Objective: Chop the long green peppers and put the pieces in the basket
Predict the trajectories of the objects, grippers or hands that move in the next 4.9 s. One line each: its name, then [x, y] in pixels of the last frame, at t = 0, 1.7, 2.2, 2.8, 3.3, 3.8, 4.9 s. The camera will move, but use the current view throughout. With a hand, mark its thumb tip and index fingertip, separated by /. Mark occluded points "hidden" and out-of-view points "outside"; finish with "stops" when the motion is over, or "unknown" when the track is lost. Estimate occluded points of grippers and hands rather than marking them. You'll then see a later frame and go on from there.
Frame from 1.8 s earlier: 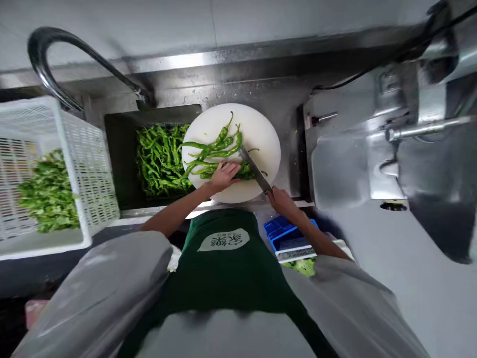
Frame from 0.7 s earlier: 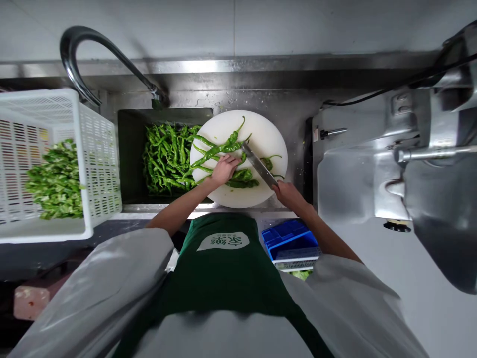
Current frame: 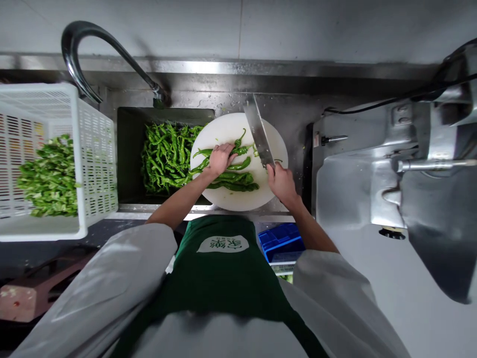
steel cleaver: [259, 134] [327, 177] [319, 195] [281, 180] [275, 185] [269, 190] [275, 176]
bunch of long green peppers: [222, 152] [223, 163] [223, 163] [223, 163] [223, 163] [223, 163] [232, 151]
handful of green pepper stems: [261, 156] [274, 169] [275, 152] [179, 197] [99, 329] [118, 303] hidden
left hand: [237, 154]/[236, 147] [276, 179]/[275, 152] [268, 158]/[276, 155] [193, 186]/[184, 179] [121, 299]/[118, 306] [158, 221]/[162, 217] [239, 168]/[234, 152]
right hand: [268, 167]/[269, 170] [315, 204]/[305, 207] [309, 217]/[301, 222] [286, 203]/[284, 208] unknown

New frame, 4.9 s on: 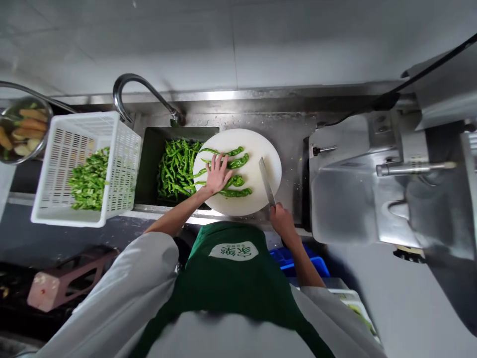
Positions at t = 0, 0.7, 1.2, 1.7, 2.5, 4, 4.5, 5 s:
steel cleaver: [267, 182] [266, 183] [258, 192] [267, 190] [257, 189] [251, 190] [257, 196] [249, 195]
bunch of long green peppers: [227, 185] [228, 191] [227, 191] [230, 189] [227, 189] [235, 189] [240, 191] [241, 189]
left hand: [232, 173]/[228, 159] [237, 205]/[241, 203] [243, 189]/[242, 176] [251, 193]/[246, 177] [249, 193]/[242, 176] [246, 191]/[241, 174] [243, 189]/[237, 173] [241, 189]/[236, 173]
right hand: [273, 207]/[274, 209] [271, 209]/[272, 210] [267, 216]/[269, 219] [271, 207]/[271, 214] [263, 208]/[264, 215] [253, 211]/[257, 220] [258, 215]/[263, 223] [251, 215]/[255, 223]

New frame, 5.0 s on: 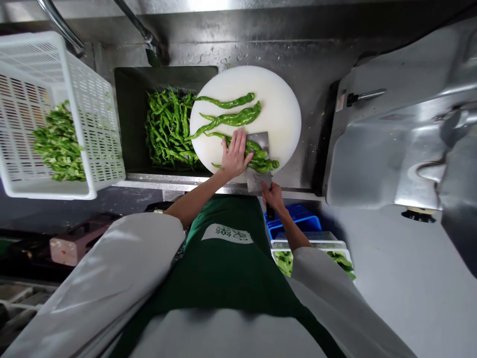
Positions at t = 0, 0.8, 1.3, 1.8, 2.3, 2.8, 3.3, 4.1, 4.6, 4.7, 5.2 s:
steel cleaver: [259, 162] [262, 167] [253, 165] [246, 164] [245, 164] [238, 161] [235, 163] [230, 168] [236, 174] [237, 174] [246, 161]
bunch of long green peppers: [250, 155] [252, 160] [251, 161] [251, 161] [250, 160] [248, 160] [252, 156] [262, 154] [262, 147] [262, 147] [262, 142]
bunch of long green peppers: [231, 111] [231, 111] [231, 111] [231, 111] [231, 111] [231, 111] [231, 111] [231, 111] [232, 109] [233, 104] [214, 100]
left hand: [251, 155]/[244, 135] [240, 155]/[239, 139] [237, 154]/[235, 138] [234, 155]/[233, 139] [230, 152]/[227, 137] [228, 152]/[226, 137] [227, 153]/[227, 138] [251, 157]/[262, 129] [259, 125]/[260, 94] [250, 116]/[246, 87] [218, 110]/[216, 98]
right hand: [262, 184]/[265, 193] [262, 185]/[270, 192] [253, 182]/[258, 190] [249, 185]/[255, 192] [245, 183]/[252, 191] [237, 180]/[241, 188] unknown

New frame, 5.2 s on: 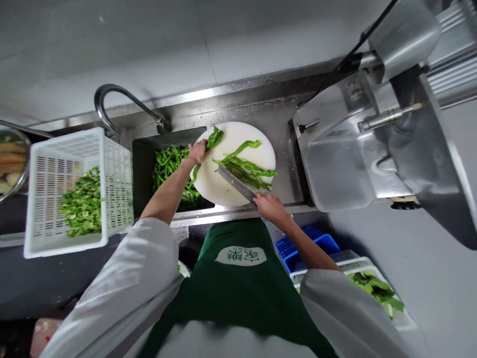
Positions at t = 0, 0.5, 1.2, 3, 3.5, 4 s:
steel cleaver: [236, 184] [248, 173] [245, 172] [253, 189] [247, 192] hidden
bunch of long green peppers: [246, 167] [252, 160] stops
bunch of long green peppers: [206, 145] [219, 183] [220, 179] [218, 177] [216, 174] [216, 173]
left hand: [209, 151]/[207, 144] [217, 187]/[222, 175] [229, 176]/[227, 168] [238, 181]/[233, 168] [236, 181]/[230, 166] [234, 180]/[233, 167]
right hand: [254, 200]/[258, 200] [260, 189]/[264, 192] [255, 192]/[258, 193] [261, 200]/[265, 207] [253, 207]/[258, 213] unknown

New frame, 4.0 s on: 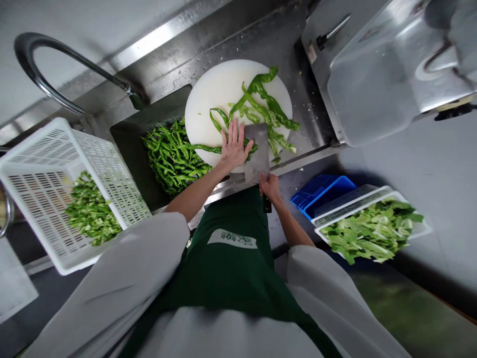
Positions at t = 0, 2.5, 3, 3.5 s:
bunch of long green peppers: [226, 139] [244, 153] [252, 154] [251, 158]
left hand: [250, 141]/[242, 126] [232, 152]/[233, 135] [238, 149]/[238, 132] [236, 144]/[235, 127]

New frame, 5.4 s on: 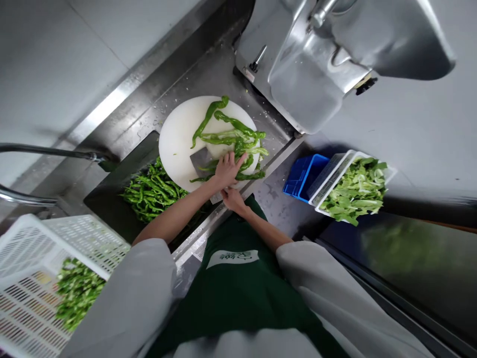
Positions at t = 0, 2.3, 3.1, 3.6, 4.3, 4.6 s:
steel cleaver: [206, 167] hidden [228, 184] [315, 160] [273, 144] [267, 138]
bunch of long green peppers: [230, 131] [239, 130] [233, 125] [236, 130] [238, 144] [226, 141]
bunch of long green peppers: [235, 169] [229, 153] [229, 153] [229, 153] [233, 154] [221, 151]
left hand: [237, 179]/[244, 153] [233, 136]/[238, 140] [221, 79]/[223, 79] [226, 95]/[225, 90] [246, 166]/[243, 134] [235, 156]/[224, 128]

